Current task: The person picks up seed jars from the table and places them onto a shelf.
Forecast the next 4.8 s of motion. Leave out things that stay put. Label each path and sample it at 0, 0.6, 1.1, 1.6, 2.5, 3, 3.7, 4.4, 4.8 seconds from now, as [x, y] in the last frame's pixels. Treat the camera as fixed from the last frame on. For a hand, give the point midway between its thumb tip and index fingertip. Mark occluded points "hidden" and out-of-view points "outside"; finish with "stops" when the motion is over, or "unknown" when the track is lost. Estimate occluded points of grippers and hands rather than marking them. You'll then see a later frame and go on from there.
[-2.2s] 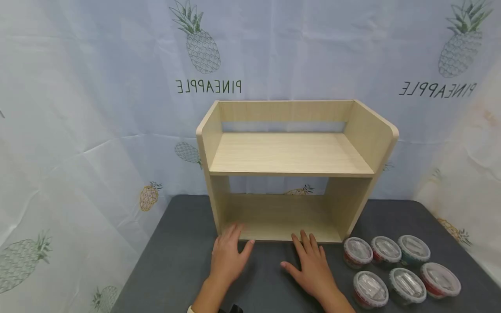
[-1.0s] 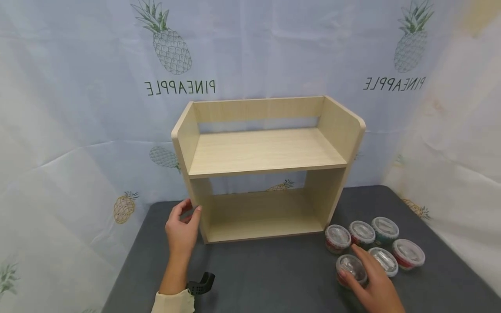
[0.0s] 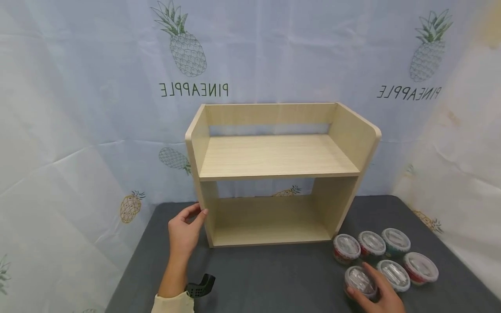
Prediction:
clear seed jar with red label: [360, 283] [360, 284] [358, 284] [341, 217] [329, 141] stops
right hand: [358, 278] [363, 282] [359, 282] [342, 215] [328, 132] [330, 130] [328, 132] [334, 135] [359, 167]

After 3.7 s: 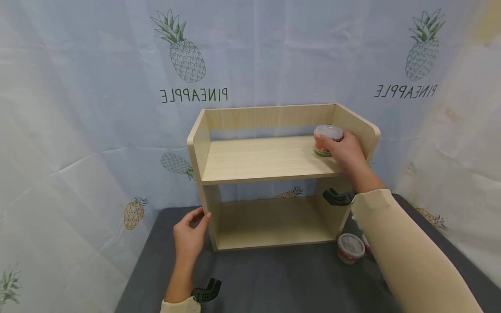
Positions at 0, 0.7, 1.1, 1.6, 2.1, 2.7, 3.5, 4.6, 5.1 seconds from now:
right hand: [327, 132] [333, 135] [359, 165] [443, 204] [444, 248] [432, 259] [431, 262] [429, 263] [433, 267]

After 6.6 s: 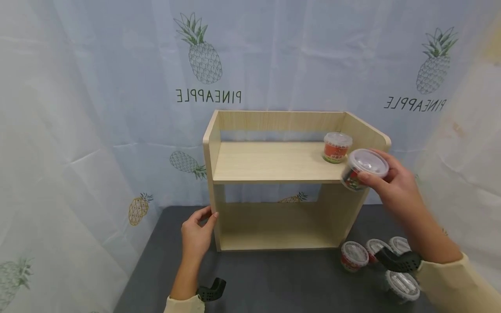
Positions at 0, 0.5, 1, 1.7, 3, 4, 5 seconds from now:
clear seed jar with red label: [364, 170] [299, 156] [283, 144] stops
right hand: [364, 163] [296, 148] [281, 136] [281, 136] [287, 131] [393, 197] [411, 275]

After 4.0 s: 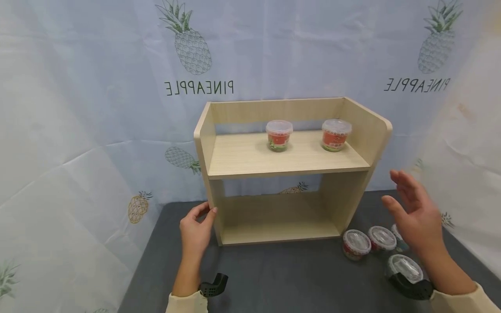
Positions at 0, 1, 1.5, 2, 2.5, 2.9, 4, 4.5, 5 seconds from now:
clear jar of dark seeds with green label: [403, 270] [404, 271] [404, 271] [404, 272] [404, 271] [404, 271] [404, 272] [406, 272] [393, 235]
right hand: [394, 186] [414, 263] [412, 270] [411, 271] [411, 271] [411, 272] [411, 275] [417, 272] [402, 232]

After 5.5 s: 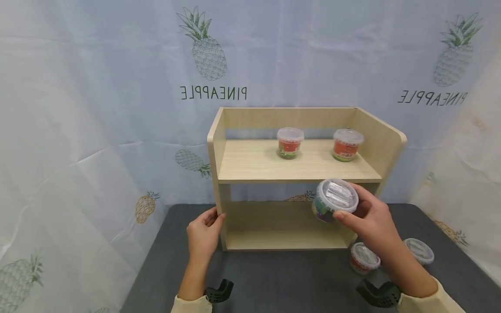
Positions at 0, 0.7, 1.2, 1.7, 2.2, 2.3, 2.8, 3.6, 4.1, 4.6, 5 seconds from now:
clear jar of dark seeds with green label: [335, 200] [253, 151] [237, 146] stops
right hand: [338, 198] [250, 150] [231, 144] [231, 141] [232, 139] [232, 139] [233, 139] [263, 178] [358, 216] [406, 236] [432, 238]

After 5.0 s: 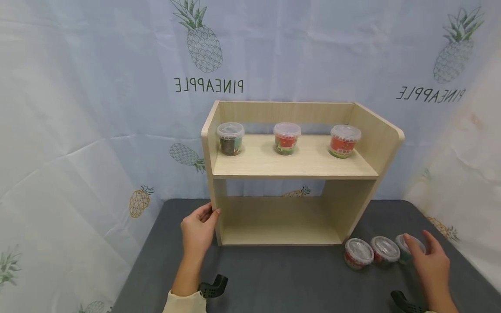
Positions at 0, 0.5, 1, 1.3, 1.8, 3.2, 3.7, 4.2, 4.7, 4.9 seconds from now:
clear seed jar with teal label: [409, 248] [409, 246] [408, 245] [408, 245] [409, 246] [317, 215] stops
right hand: [425, 234] [418, 242] [418, 243] [417, 245] [418, 250] [317, 214] [324, 212] [323, 211] [326, 217] [326, 224]

